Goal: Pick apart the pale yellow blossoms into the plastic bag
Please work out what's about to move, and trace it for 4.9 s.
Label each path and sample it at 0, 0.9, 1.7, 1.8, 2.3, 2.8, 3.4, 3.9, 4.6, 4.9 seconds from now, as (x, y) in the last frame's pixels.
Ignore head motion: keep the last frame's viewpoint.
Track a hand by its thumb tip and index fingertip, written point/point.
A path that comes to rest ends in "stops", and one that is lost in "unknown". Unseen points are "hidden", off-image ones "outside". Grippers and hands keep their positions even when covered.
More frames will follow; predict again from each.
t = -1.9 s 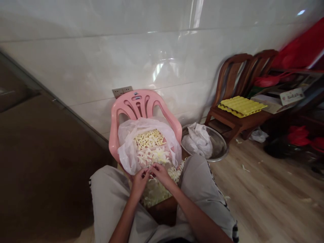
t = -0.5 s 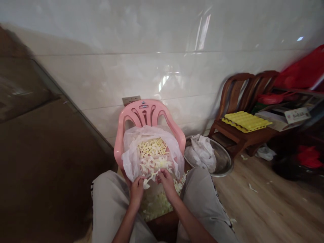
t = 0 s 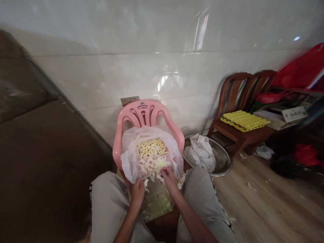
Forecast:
left hand: (144, 178)/(146, 182) (151, 177)/(152, 178) stops
right hand: (160, 170)/(161, 172) (151, 175)/(153, 177) stops

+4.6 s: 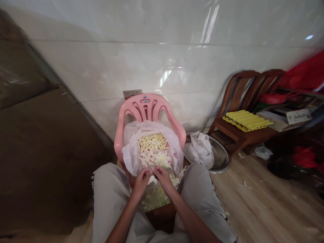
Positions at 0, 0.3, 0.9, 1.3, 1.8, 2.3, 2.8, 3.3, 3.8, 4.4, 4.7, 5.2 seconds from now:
pale yellow blossom: (152, 178) (153, 178) (153, 178) (153, 178) (152, 178) (145, 173) (150, 179) (150, 180) (150, 181) (146, 178) stops
left hand: (152, 171)/(152, 172) (152, 171)/(152, 172) (152, 171)/(152, 172) (151, 171)/(153, 173) (149, 172)/(150, 175) (144, 168)/(145, 169) (150, 171)/(150, 173) (150, 171)/(151, 172) (148, 170)/(150, 170) (145, 168)/(146, 170) stops
right hand: (153, 169)/(153, 172) (153, 169)/(154, 172) (153, 169)/(154, 171) (153, 169)/(154, 171) (152, 172)/(154, 174) (156, 168)/(158, 170) (156, 165)/(157, 170) (156, 166)/(159, 171) (148, 173)/(148, 176) (159, 163)/(160, 169) stops

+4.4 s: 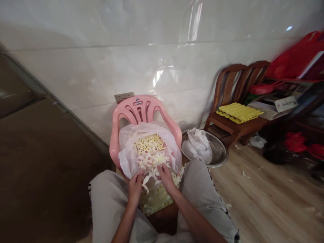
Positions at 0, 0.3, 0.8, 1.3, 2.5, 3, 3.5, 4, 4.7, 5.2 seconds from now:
pale yellow blossom: (145, 182) (146, 182) (144, 183) (142, 184) (154, 175) (148, 172) (143, 173) (147, 176) stops
left hand: (143, 172)/(145, 173) (144, 171)/(146, 174) (143, 171)/(145, 174) (140, 172)/(142, 174) (153, 176)/(152, 180) (149, 174)/(149, 178) (146, 173)/(147, 176) stops
right hand: (157, 165)/(158, 171) (157, 165)/(158, 169) (157, 165)/(158, 171) (144, 183)/(147, 189) (153, 173)/(155, 175) (152, 171)/(153, 175) (149, 177)/(145, 179) (149, 176)/(145, 176) stops

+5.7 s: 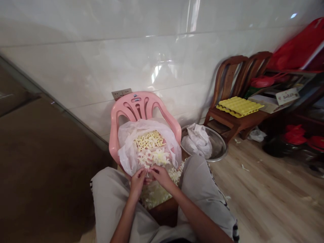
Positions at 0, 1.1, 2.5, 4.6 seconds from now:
left hand: (147, 169)/(147, 169) (150, 170)/(151, 171) (150, 170)/(152, 170) (153, 173)/(155, 175)

